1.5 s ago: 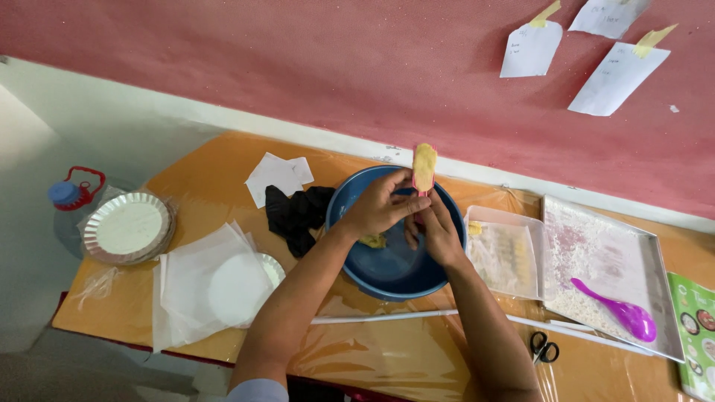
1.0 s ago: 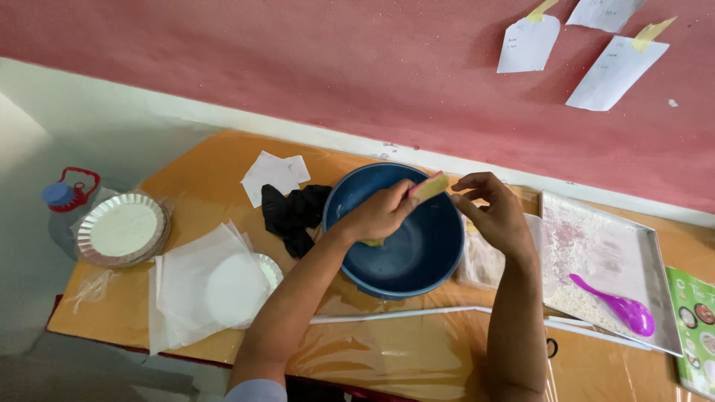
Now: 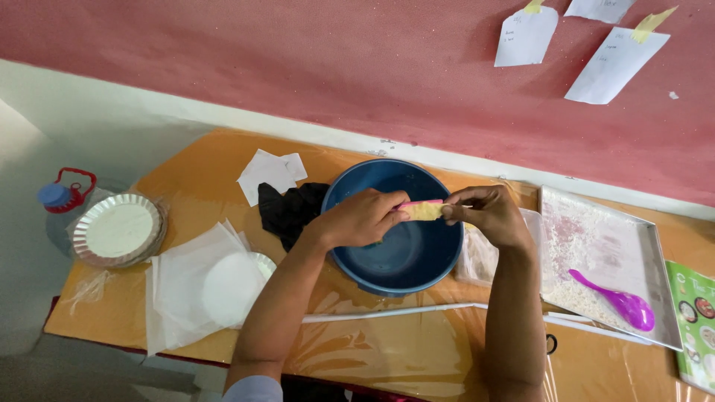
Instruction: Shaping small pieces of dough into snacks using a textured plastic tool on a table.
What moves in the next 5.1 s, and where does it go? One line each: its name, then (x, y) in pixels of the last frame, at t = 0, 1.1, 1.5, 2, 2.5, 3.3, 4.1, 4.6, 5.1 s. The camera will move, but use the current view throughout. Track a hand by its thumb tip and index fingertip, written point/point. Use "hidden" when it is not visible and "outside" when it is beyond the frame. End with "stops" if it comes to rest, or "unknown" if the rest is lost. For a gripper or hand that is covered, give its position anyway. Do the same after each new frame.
pink ridged plastic paddle: (416, 205) (378, 182) (392, 187) (415, 192) (413, 194) (417, 193) (415, 196) stops
small yellow dough piece: (425, 211) (386, 179) (399, 182) (421, 191) (420, 193) (427, 192) stops
left hand: (404, 212)/(406, 213) (369, 195)/(375, 184) (373, 198)/(381, 193) (393, 202)/(404, 195) (389, 214)/(405, 200) (385, 212)/(403, 201) stops
right hand: (443, 212)/(447, 204) (424, 215)/(422, 209) (431, 208)/(420, 199) (400, 202)/(429, 165) (398, 202)/(420, 167) (405, 202)/(458, 152) (409, 203)/(453, 152) (430, 193)/(471, 147) (423, 199)/(458, 151)

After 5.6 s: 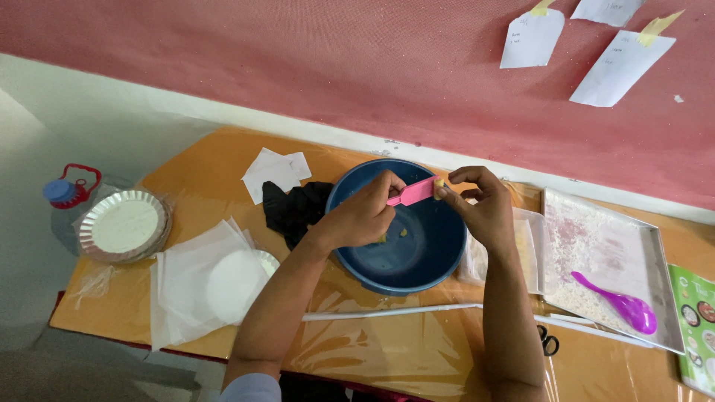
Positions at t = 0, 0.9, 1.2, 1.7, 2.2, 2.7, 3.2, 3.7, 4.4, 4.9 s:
pink ridged plastic paddle: (414, 193) (417, 188) (415, 181) (415, 179) (415, 179) (413, 178) (413, 178) (405, 169) (397, 171) (409, 186)
small yellow dough piece: (439, 186) (447, 176) (534, 156) (483, 227) (476, 226) hidden hidden hidden hidden hidden
left hand: (385, 204)/(402, 192) (384, 205)/(403, 189) (381, 201)/(400, 187) (381, 199)/(399, 183) (381, 199)/(399, 184) (380, 197)/(397, 181) (378, 198)/(397, 183) (372, 187)/(388, 173) (387, 204)/(381, 198) (399, 221)/(388, 208)
right hand: (436, 190)/(454, 182) (442, 184)/(446, 180) (527, 163)/(527, 159) (484, 235)/(484, 225) (476, 234)/(479, 231) (478, 235)/(478, 230) (480, 236)/(477, 224) (425, 235)/(420, 224) (390, 224)/(388, 220) (407, 214)/(402, 204)

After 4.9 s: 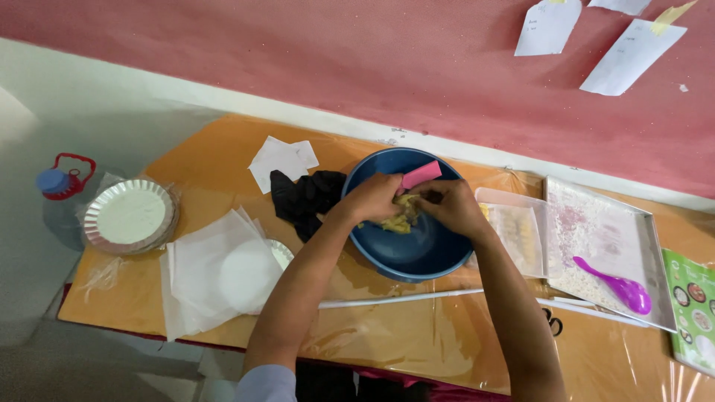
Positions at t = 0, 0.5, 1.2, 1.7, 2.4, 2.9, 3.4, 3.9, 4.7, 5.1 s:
pink ridged plastic paddle: (418, 176) (419, 168) (417, 167) (408, 159) (402, 150) (404, 156) (404, 168) (410, 164) (423, 173) (425, 172)
small yellow dough piece: hidden hidden hidden (432, 181) (420, 194) (417, 190) (461, 169) (435, 177) (420, 181) (420, 178)
large yellow dough lump: (399, 217) (407, 206) (407, 206) (402, 203) stops
left hand: (407, 212)/(396, 198) (408, 197)/(394, 192) (409, 195)/(394, 192) (401, 193)/(388, 188) (396, 182)/(383, 180) (399, 188)/(385, 185) (394, 200)/(386, 192) (404, 185)/(392, 189) (418, 205)/(412, 201) (423, 207)/(420, 201)
right hand: (415, 204)/(411, 194) (419, 198)/(419, 187) (419, 190)/(426, 182) (440, 173)/(444, 171) (417, 194)/(418, 185) (422, 183)/(421, 178) (456, 166)/(459, 165) (428, 186)/(443, 170) (419, 189)/(420, 183) (423, 189)/(421, 188)

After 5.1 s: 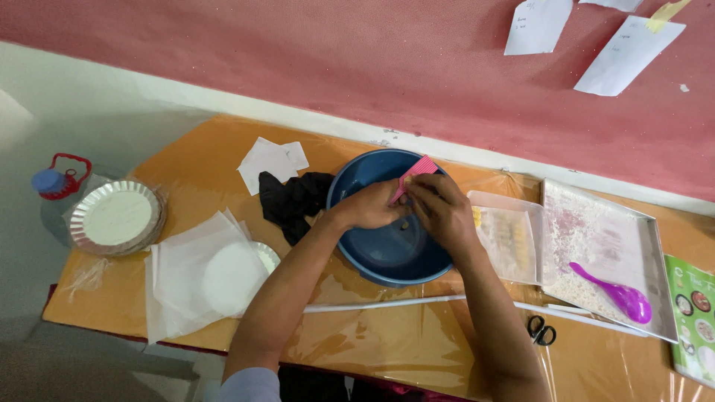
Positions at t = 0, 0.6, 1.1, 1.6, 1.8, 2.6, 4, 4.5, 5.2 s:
pink ridged plastic paddle: (416, 173) (420, 175) (436, 189) (437, 192) (437, 193) (443, 195) stops
small yellow dough piece: (408, 180) (416, 179) (431, 196) (435, 196) (434, 199) (439, 200) (442, 200) (441, 201) (446, 196)
left hand: (414, 209)/(411, 203) (409, 212)/(409, 207) (426, 229)/(418, 219) (417, 225)/(406, 226) (417, 221)/(411, 226) (416, 230)/(422, 224) (423, 227)/(426, 224) (422, 228)/(429, 218) (427, 226)/(425, 224)
right hand: (411, 191)/(409, 189) (441, 183)/(461, 170) (427, 190)/(417, 211) (434, 188)/(429, 214) (446, 189)/(430, 215) (421, 196)/(427, 223) (433, 199)/(427, 221) (428, 201)/(428, 223) (438, 194)/(432, 214)

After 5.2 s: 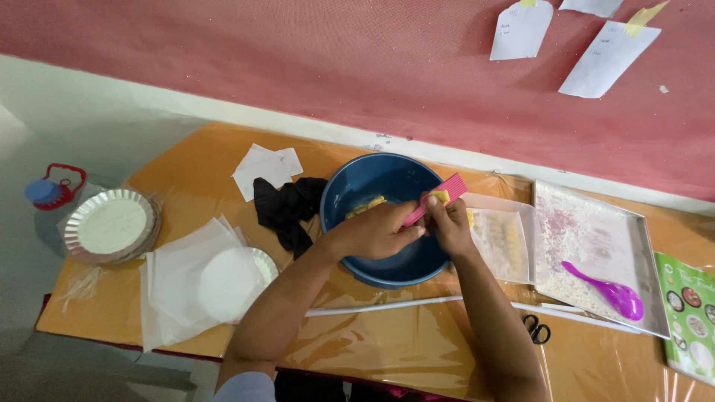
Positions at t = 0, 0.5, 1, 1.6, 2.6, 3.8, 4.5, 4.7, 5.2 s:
pink ridged plastic paddle: (441, 195) (451, 195) (446, 191) (449, 193) (449, 195) (439, 192) (431, 175) (419, 187) (405, 182)
small yellow dough piece: (439, 198) (446, 197) (438, 192) (446, 197) (443, 199) (432, 197) (426, 178) (419, 183) (405, 182)
left hand: (421, 227)/(419, 226) (429, 201)/(431, 204) (426, 200)/(423, 211) (425, 194)/(430, 209) (426, 195)/(428, 207) (420, 183)/(419, 208) (416, 185)/(412, 198) (412, 178)/(404, 171) (414, 186)/(405, 170)
right hand: (431, 196)/(426, 217) (438, 198)/(424, 193) (446, 187)/(430, 194) (436, 190)/(422, 202) (449, 189)/(430, 202) (451, 203)/(428, 204) (432, 186)/(432, 186) (424, 184)/(426, 182) (417, 192)/(412, 179)

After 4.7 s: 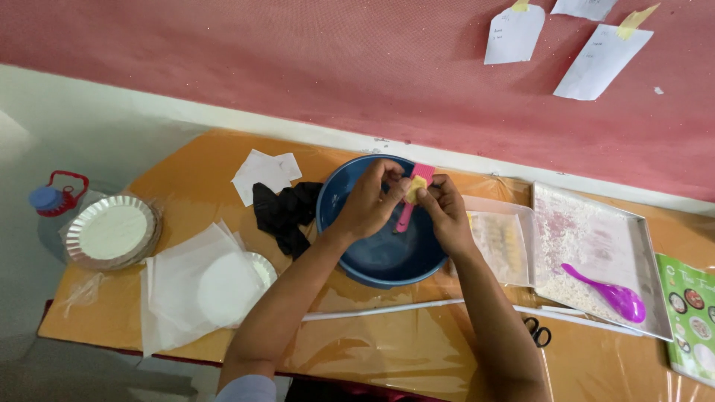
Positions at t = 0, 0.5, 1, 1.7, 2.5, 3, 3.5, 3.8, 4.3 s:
pink ridged plastic paddle: (416, 190) (402, 185) (401, 184) (397, 187) (397, 186) (401, 190) stops
small yellow dough piece: (416, 186) (402, 185) (401, 186) (398, 190) (405, 195) (402, 194) stops
left hand: (408, 181)/(401, 174) (410, 189)/(401, 174) (410, 188)/(400, 175) (407, 184)/(398, 190) (406, 183)/(400, 174) (403, 178)/(402, 174) (400, 177)/(397, 177) (396, 172)/(394, 182) (397, 172)/(399, 180)
right hand: (421, 187)/(422, 185) (414, 195)/(409, 182) (410, 198)/(407, 195) (407, 200)/(402, 196) (406, 198)/(404, 196) (407, 198)/(404, 196) stops

